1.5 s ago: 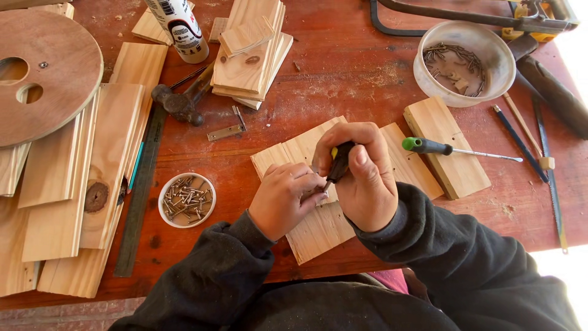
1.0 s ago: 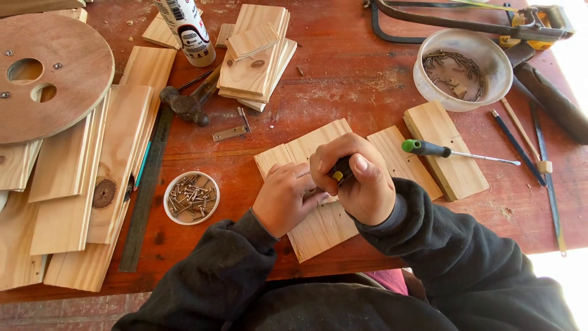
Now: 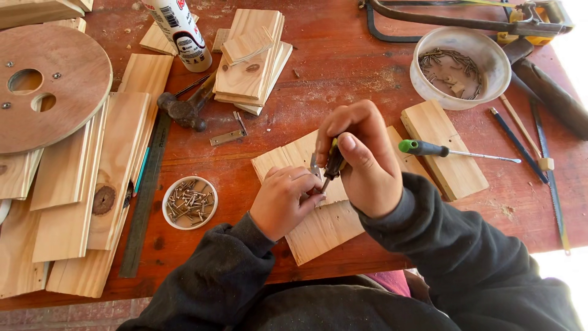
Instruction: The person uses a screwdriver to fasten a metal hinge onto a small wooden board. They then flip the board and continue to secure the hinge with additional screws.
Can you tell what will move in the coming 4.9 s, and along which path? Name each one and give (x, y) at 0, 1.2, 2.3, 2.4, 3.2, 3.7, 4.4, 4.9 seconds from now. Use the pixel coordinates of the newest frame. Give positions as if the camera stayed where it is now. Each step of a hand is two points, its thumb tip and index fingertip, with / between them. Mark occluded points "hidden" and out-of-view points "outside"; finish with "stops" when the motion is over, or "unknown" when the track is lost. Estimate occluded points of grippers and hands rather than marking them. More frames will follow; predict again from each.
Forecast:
black and yellow screwdriver: (334, 164) (341, 167) hidden hidden (348, 143) (342, 144) (329, 146) (319, 147)
left hand: (321, 195)/(320, 192) (322, 197)/(321, 190) (324, 198)/(320, 193) (324, 199)/(316, 194) (316, 186)/(312, 173) (317, 185)/(311, 172) (313, 182)/(308, 178) (316, 177)/(315, 173)
right hand: (344, 145)/(328, 139) (350, 143)/(332, 162) (338, 144)/(332, 170) (326, 151)/(327, 177) (362, 104)/(355, 131) (352, 109)/(348, 135) (312, 157)/(314, 168) (313, 131)/(307, 116)

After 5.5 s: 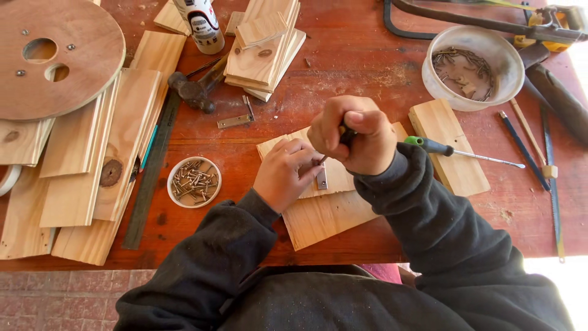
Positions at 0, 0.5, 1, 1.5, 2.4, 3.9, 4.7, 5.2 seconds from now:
black and yellow screwdriver: (342, 138) (328, 149) (326, 146) (394, 157) (385, 172) (385, 172) hidden hidden
green and black screwdriver: (449, 151) (449, 151) (449, 151) (449, 151) (449, 151) (383, 97) (354, 137) (367, 132)
right hand: (355, 118)/(330, 142) (327, 117)/(303, 124) (327, 142)/(311, 156) (403, 165)/(398, 148) (410, 166)/(410, 147) (410, 44)/(408, 43) (367, 113)/(365, 116) (375, 151)/(365, 159)

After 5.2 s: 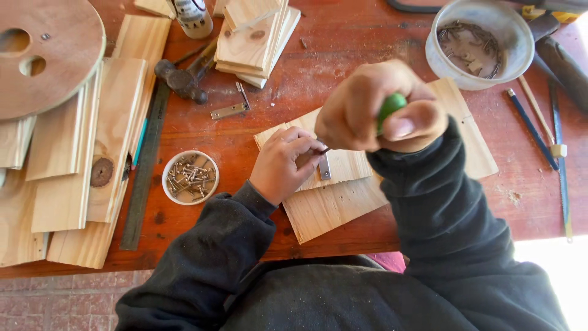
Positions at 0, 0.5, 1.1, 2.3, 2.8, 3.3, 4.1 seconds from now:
green and black screwdriver: (379, 120) (345, 102) (349, 99) (352, 92) (336, 103) (346, 103) (366, 92)
right hand: (389, 142)/(378, 150) (361, 66)/(343, 62) (373, 69)/(339, 93) (383, 37)/(341, 75) (377, 56)/(339, 66) (375, 55)/(315, 74) (403, 28)/(362, 72)

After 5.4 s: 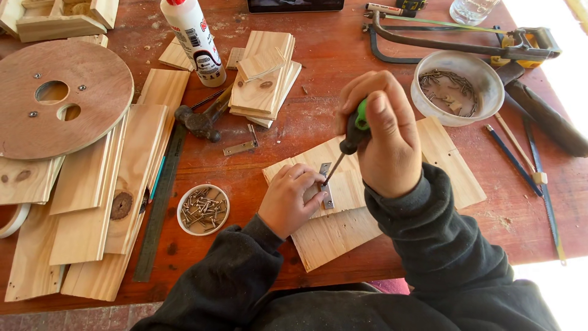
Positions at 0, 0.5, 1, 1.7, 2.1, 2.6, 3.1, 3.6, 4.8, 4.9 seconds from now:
green and black screwdriver: (352, 138) (361, 137) (342, 146) (350, 145) (361, 142) (346, 135) (354, 136) (359, 144) (354, 124) (353, 129)
right hand: (386, 95)/(360, 111) (388, 97)/(359, 116) (358, 124)/(334, 126) (368, 130)/(356, 127) (381, 101)/(351, 131) (385, 95)/(347, 104) (380, 110)/(376, 104) (382, 101)/(354, 128) (395, 78)/(377, 81) (389, 75)/(366, 86)

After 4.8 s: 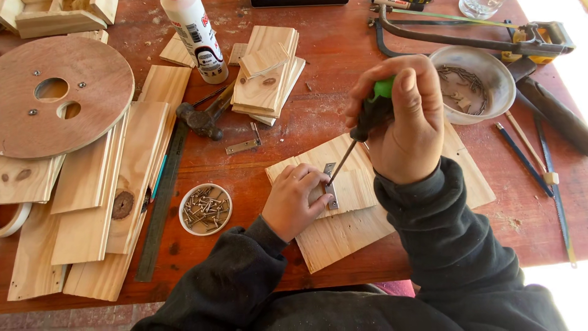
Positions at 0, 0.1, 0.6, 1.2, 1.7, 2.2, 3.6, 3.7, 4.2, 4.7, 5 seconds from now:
green and black screwdriver: (363, 124) (362, 129) (366, 138) (374, 139) (373, 144) (368, 141) (359, 159) (345, 169) (346, 181) (378, 160) (369, 158)
left hand: (329, 197)/(327, 182) (329, 196)/(326, 182) (328, 196)/(327, 182) (329, 196)/(327, 180) (329, 196)/(327, 180) (329, 195)/(328, 182) (224, 208)/(224, 203) (214, 211)/(213, 205) (257, 209)/(258, 204) (337, 210)/(333, 203) (337, 209)/(333, 202)
right hand: (408, 75)/(388, 78) (402, 72)/(376, 84) (410, 102)/(388, 101) (410, 124)/(388, 107) (414, 99)/(351, 131) (406, 103)/(360, 115) (399, 118)/(356, 137) (390, 128)/(346, 143) (384, 143)/(351, 152) (422, 123)/(379, 142) (415, 124)/(369, 137)

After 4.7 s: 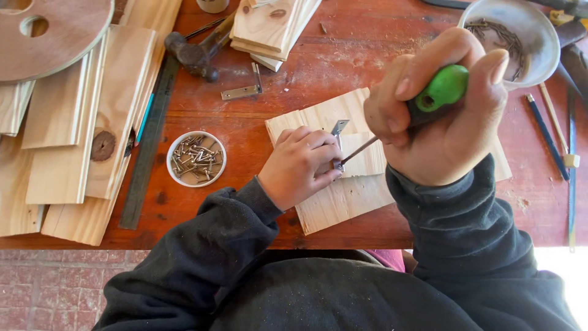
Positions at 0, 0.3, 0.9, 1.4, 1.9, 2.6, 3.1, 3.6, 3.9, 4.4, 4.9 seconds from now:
green and black screwdriver: (413, 112) (402, 108) (398, 113) (401, 120) (403, 123) (430, 118) (415, 132) (404, 134) (403, 131) (413, 114) (396, 151)
right hand: (497, 59)/(415, 91) (487, 59)/(404, 82) (455, 74)/(397, 81) (437, 85)/(386, 109) (481, 113)/(381, 105) (464, 89)/(419, 124) (447, 91)/(405, 117) (428, 117)/(395, 126) (420, 116)/(391, 131) (448, 128)/(424, 151) (379, 173)/(365, 164)

